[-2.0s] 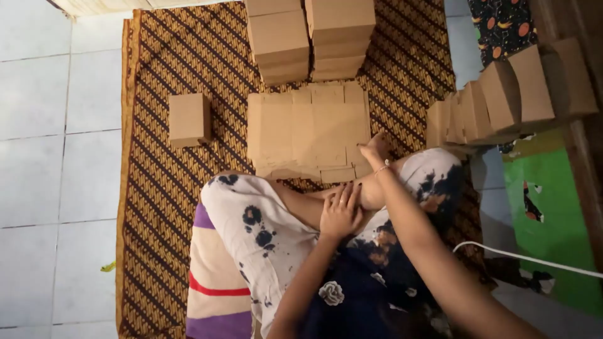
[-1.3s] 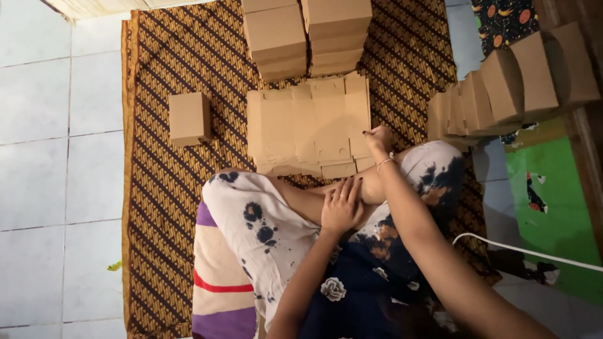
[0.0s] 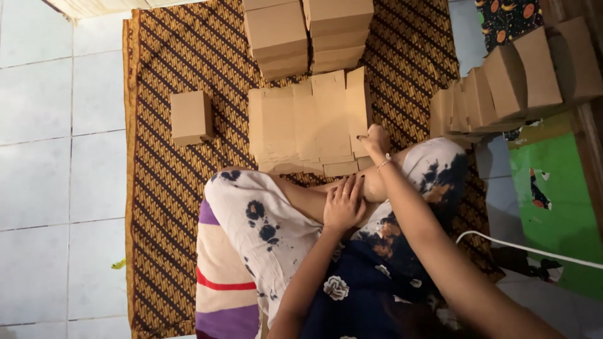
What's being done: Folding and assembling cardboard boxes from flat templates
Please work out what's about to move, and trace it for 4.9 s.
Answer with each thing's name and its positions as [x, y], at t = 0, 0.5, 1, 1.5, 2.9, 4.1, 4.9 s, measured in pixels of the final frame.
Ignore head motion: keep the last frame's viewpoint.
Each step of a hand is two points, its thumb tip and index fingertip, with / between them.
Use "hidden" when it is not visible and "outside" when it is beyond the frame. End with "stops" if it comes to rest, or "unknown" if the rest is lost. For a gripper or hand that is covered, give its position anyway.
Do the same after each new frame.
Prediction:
brown cardboard box template: [311, 121] [312, 122] [312, 121] [287, 116] [265, 91] [332, 104] [360, 81]
left hand: [363, 201]/[363, 175] [363, 201]/[363, 174] [362, 199]/[360, 177] [302, 175]/[298, 161] [225, 106]/[236, 74] [316, 107]/[308, 110] [361, 110]/[359, 95]
right hand: [361, 137]/[367, 135] [360, 136]/[363, 141] [354, 140]/[353, 142] [318, 139]/[311, 135] [324, 68]/[338, 26] [384, 83]/[382, 86] [413, 90]/[419, 99]

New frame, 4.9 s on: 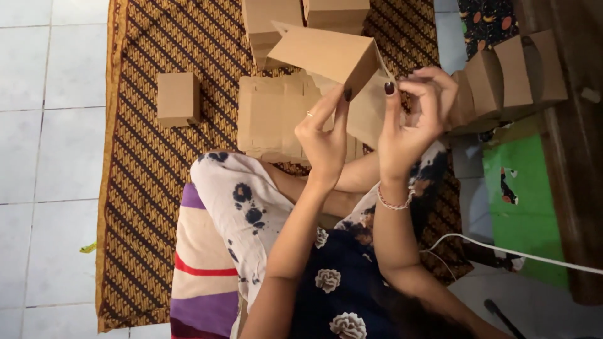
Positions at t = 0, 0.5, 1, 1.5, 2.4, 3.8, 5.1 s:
brown cardboard box template: [344, 68] [332, 75] [333, 79] [322, 84] [315, 83] [366, 100] [325, 98]
left hand: [343, 98]/[342, 82] [352, 101]/[355, 89] [355, 106]/[356, 90] [352, 106]/[350, 92] [347, 106]/[343, 89] [304, 125]/[321, 110] [364, 143]/[354, 123]
right hand: [394, 78]/[400, 88] [376, 84]/[380, 89] [378, 86]/[379, 93] [367, 90]/[369, 94] [369, 93]/[368, 97] [433, 94]/[440, 98] [363, 151]/[369, 142]

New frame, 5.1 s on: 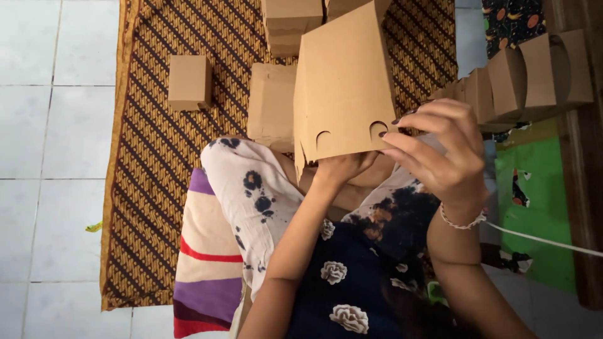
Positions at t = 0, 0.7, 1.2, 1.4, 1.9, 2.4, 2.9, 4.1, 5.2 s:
brown cardboard box template: [343, 89] [328, 129] [314, 129] [317, 120] [318, 115] [320, 112] [316, 107] [324, 106] [328, 103]
left hand: [378, 138]/[370, 117] [369, 124]/[376, 118] [366, 111]/[380, 110] [366, 107]/[378, 108] [361, 101]/[371, 98] [361, 98]/[374, 97] [358, 102]/[371, 94] [376, 109]/[380, 95] [377, 107]/[387, 99]
right hand: [381, 145]/[388, 136] [403, 89]/[400, 93] [393, 90]/[392, 89] [394, 93]/[390, 94] [393, 95]/[391, 95] [398, 92]/[394, 93] [396, 92]/[392, 91] [406, 85]/[405, 84] [379, 104]/[378, 87]

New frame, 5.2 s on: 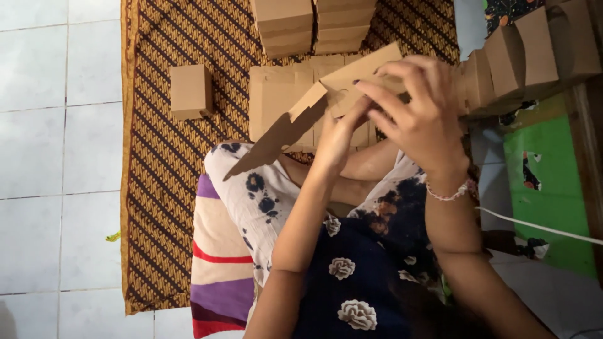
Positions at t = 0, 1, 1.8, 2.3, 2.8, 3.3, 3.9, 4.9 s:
brown cardboard box template: [316, 102] [347, 107] [348, 94] [356, 80] [333, 99] [332, 101] [333, 102] [327, 99]
left hand: [364, 102]/[375, 93] [301, 77]/[331, 108] [333, 93]/[335, 84] [354, 101]/[351, 88] [350, 106]/[342, 99] [356, 109]/[352, 100] [353, 112]/[350, 100] [351, 104]/[354, 95]
right hand: [366, 98]/[361, 82] [386, 84]/[385, 88] [396, 74]/[396, 79] [390, 77]/[394, 74] [380, 89]/[385, 82] [377, 84]/[382, 81] [378, 86]/[381, 80] [366, 87]/[370, 83]

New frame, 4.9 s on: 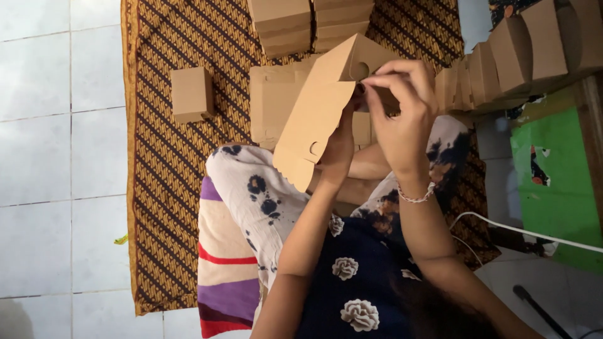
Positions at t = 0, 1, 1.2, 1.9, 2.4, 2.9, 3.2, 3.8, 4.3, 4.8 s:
brown cardboard box template: [325, 99] [324, 101] [326, 101] [336, 77] [305, 79] [297, 83] [302, 90] [340, 97] [338, 97] [331, 93]
left hand: [350, 103]/[353, 94] [350, 110]/[350, 100] [351, 109]/[354, 98] [327, 93]/[326, 93] [254, 97]/[271, 85] [255, 112]/[259, 111] [262, 110]/[269, 107] [341, 108]/[342, 98] [317, 101]/[333, 113] [306, 98]/[315, 104]
right hand: [363, 87]/[367, 82] [356, 89]/[360, 85] [356, 90]/[361, 86] [344, 101]/[338, 98] [445, 66]/[446, 53] [380, 79]/[390, 45] [377, 75]/[381, 76] [382, 80]/[384, 69] [389, 80]/[371, 69] [372, 82]/[355, 85]

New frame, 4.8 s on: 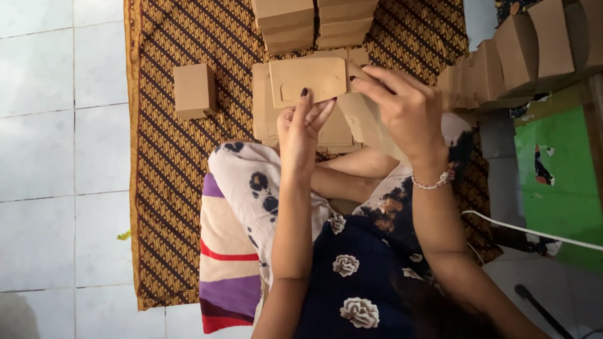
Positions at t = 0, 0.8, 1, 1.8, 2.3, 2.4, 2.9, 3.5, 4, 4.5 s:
brown cardboard box template: [332, 90] [337, 88] [337, 89] [335, 82] [336, 84] [336, 84] [336, 82] [336, 81] [341, 82] [341, 83]
left hand: [306, 95]/[315, 101] [317, 88]/[331, 100] [318, 90]/[332, 98] [358, 108]/[339, 81] [348, 104]/[350, 93] [346, 106]/[351, 95] [342, 95]/[348, 91] [343, 93]/[351, 89] [342, 100]/[350, 95] [346, 99]/[352, 89]
right hand: [373, 79]/[355, 82] [358, 86]/[366, 89] [359, 86]/[363, 76] [350, 74]/[353, 84] [355, 69]/[357, 81] [355, 68]/[359, 80] [359, 76]/[361, 83] [365, 84]/[362, 79] stops

